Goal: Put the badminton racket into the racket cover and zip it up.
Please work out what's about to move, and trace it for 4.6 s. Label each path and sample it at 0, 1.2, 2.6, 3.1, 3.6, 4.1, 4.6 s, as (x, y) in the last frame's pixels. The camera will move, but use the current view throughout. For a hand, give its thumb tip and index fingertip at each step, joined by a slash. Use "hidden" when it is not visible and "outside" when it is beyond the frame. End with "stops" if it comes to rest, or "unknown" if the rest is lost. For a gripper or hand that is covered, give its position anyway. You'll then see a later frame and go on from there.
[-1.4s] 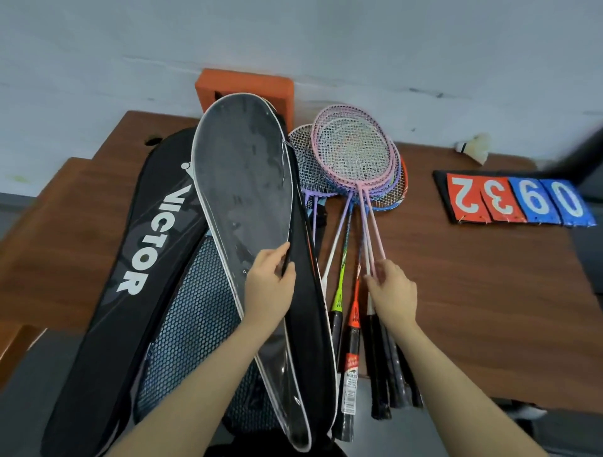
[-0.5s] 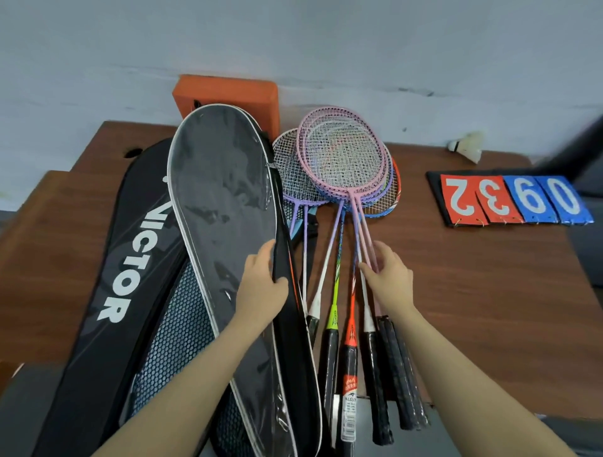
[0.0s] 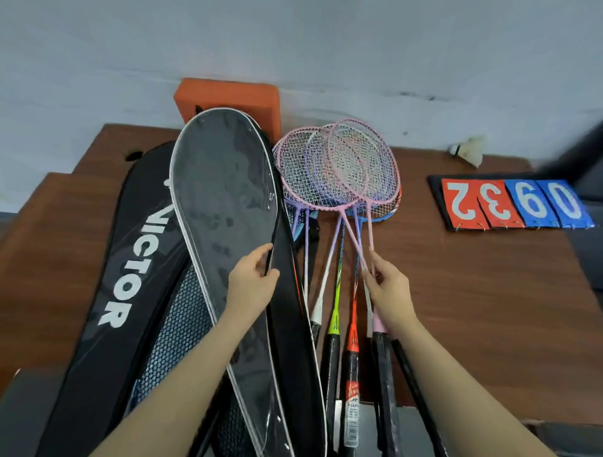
clear-front racket cover with white piping: (237, 250) (267, 276) (217, 275) (201, 270) (199, 298) (193, 320) (183, 334)
pair of pink badminton rackets: (363, 240) (391, 305) (253, 262) (249, 259) (238, 279) (238, 294) (220, 305)
left hand: (271, 269)/(271, 242) (302, 262)/(295, 241) (241, 286)/(241, 254) (234, 302)/(240, 278) (250, 397)/(228, 341) (228, 432)/(222, 400) (218, 444)/(223, 413)
right hand: (365, 272)/(369, 247) (419, 365)/(411, 332) (260, 300)/(261, 279) (256, 293)/(259, 274) (286, 396)/(296, 352) outside/(321, 375) (289, 447)/(291, 418)

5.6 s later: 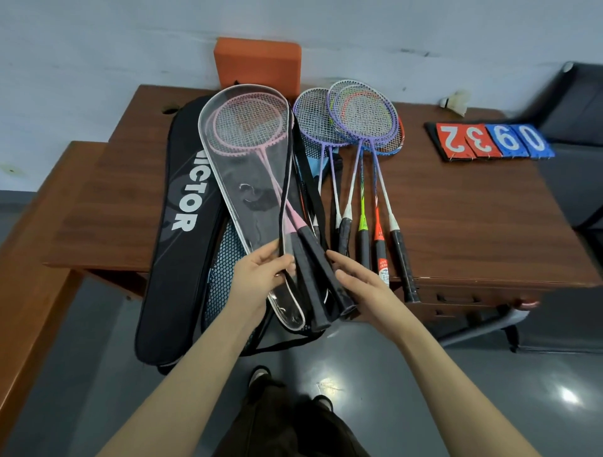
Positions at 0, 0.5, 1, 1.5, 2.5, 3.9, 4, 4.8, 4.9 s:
clear-front racket cover with white piping: (256, 196) (263, 198) (260, 191) (257, 193) (275, 197) (280, 185) (277, 185) (266, 185) (266, 184)
pair of pink badminton rackets: (274, 181) (276, 179) (271, 174) (262, 173) (273, 179) (280, 179) (278, 180) (269, 188) (269, 188)
left hand: (291, 260)/(295, 239) (305, 256)/(300, 236) (300, 240)/(301, 224) (299, 239)/(298, 222) (315, 241)/(315, 230) (253, 180)/(231, 166) (249, 181)/(226, 165) (270, 126)/(270, 117) (269, 120)/(270, 110)
right hand: (333, 273)/(326, 253) (333, 288)/(346, 260) (344, 300)/(337, 256) (318, 313)/(308, 263) (341, 292)/(343, 278) (312, 174)/(314, 164) (306, 174)/(307, 165) (280, 124)/(290, 119) (279, 122)/(286, 121)

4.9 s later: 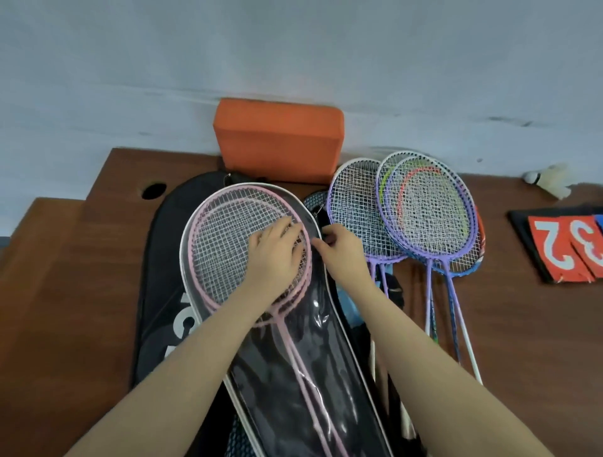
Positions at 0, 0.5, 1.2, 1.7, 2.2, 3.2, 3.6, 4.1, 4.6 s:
clear-front racket cover with white piping: (292, 349) (285, 344) (282, 361) (274, 374) (278, 377) (285, 400) (289, 416) (294, 398) (312, 415)
pair of pink badminton rackets: (296, 358) (292, 358) (289, 384) (284, 398) (285, 397) (285, 402) (291, 419) (294, 397) (302, 403)
left hand: (298, 241)/(299, 221) (290, 202)/(298, 191) (268, 197)/(275, 184) (261, 206)/(267, 191) (261, 209)/(263, 199) (296, 266)/(299, 260) (338, 350)/(347, 340) (327, 316)/(334, 312) (377, 382)/(381, 382)
right hand: (311, 236)/(320, 229) (306, 233)/(306, 223) (301, 215)/(290, 209) (281, 211)/(278, 211) (321, 271)/(325, 279) (358, 361)/(361, 370) (359, 373)/(359, 383) (403, 421)/(398, 422) (423, 449)/(410, 445)

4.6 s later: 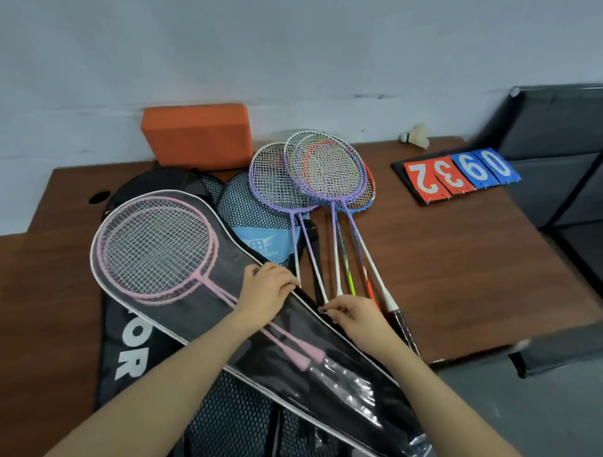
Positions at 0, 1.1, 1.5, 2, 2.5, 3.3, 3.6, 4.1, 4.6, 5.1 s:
clear-front racket cover with white piping: (250, 311) (250, 302) (253, 304) (236, 300) (243, 299) (245, 344) (165, 323) (12, 312) (27, 321) (25, 315)
pair of pink badminton rackets: (240, 304) (237, 296) (241, 299) (226, 294) (228, 289) (226, 324) (148, 289) (12, 279) (37, 304) (34, 297)
left hand: (294, 280)/(300, 282) (325, 299)/(328, 295) (391, 340)/(391, 339) (353, 332)/(342, 314) (281, 337)/(235, 327) (250, 383)/(220, 362) (158, 375)/(127, 351) outside outside outside
right hand: (329, 309)/(321, 311) (422, 365)/(416, 369) (423, 368)/(419, 373) (407, 353)/(402, 342) (311, 302)/(303, 275) (303, 346)/(291, 315) (234, 342)/(222, 312) (26, 332)/(28, 302) (42, 374)/(56, 344) (56, 364)/(68, 340)

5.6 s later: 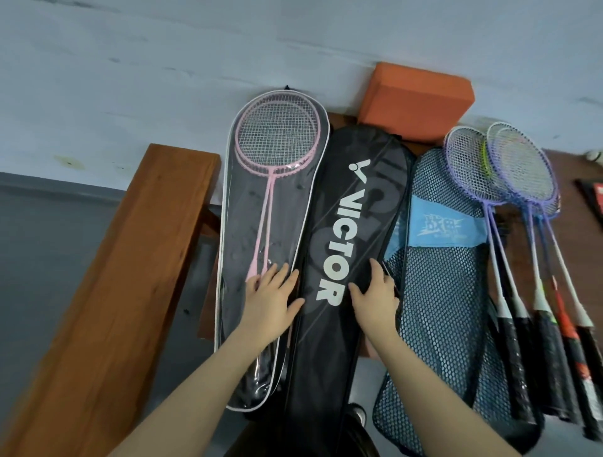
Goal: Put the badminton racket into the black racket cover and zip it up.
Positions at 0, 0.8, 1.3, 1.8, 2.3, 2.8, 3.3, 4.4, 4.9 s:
black Victor racket cover: (337, 269) (385, 276) (453, 273) (469, 280) (469, 276) (463, 277) (499, 257) (486, 265) (477, 262)
pair of purple-and-white badminton rackets: (543, 237) (543, 237) (543, 237) (543, 237) (543, 237) (543, 237) (543, 237) (537, 231) (528, 235)
left hand: (302, 293)/(296, 264) (377, 241)/(366, 207) (474, 207)/(445, 182) (472, 243)/(463, 216) (470, 252)/(475, 220) (478, 279)/(478, 237) (504, 239)/(514, 212) (508, 244)/(512, 220) (502, 243)/(508, 221)
right hand: (352, 282)/(375, 259) (406, 272)/(421, 240) (490, 278)/(494, 253) (495, 274)/(498, 249) (506, 266)/(501, 239) (499, 269)/(500, 240) (543, 254)/(546, 232) (557, 268)/(554, 253) (538, 252)/(546, 241)

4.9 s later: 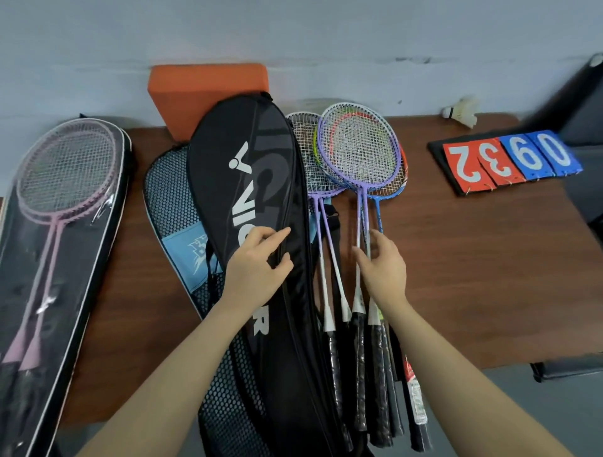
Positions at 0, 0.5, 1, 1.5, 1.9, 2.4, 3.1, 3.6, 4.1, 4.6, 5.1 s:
black Victor racket cover: (271, 278) (268, 280) (269, 291) (303, 308) (318, 328) (300, 342) (223, 303) (198, 307) (206, 343) (218, 357) (233, 361)
pair of purple-and-white badminton rackets: (363, 224) (372, 222) (407, 243) (411, 299) (395, 329) (338, 318) (248, 258) (234, 266) (248, 286) (249, 290) (262, 332)
left hand: (286, 253)/(288, 227) (283, 253)/(285, 225) (277, 250)/(281, 223) (289, 244)/(286, 219) (302, 272)/(295, 245) (278, 283)/(279, 253) (205, 281)/(204, 253) (205, 271)/(205, 251) (281, 368)/(256, 330) (298, 409)/(275, 368) (292, 404)/(281, 371)
right hand: (356, 246)/(370, 230) (369, 244)/(378, 221) (407, 274)/(412, 245) (428, 346)/(420, 313) (417, 380)/(411, 340) (358, 366)/(351, 330) (252, 285)/(250, 260) (245, 286)/(238, 268) (335, 364)/(332, 335) (360, 396)/(357, 344) (355, 450)/(350, 399)

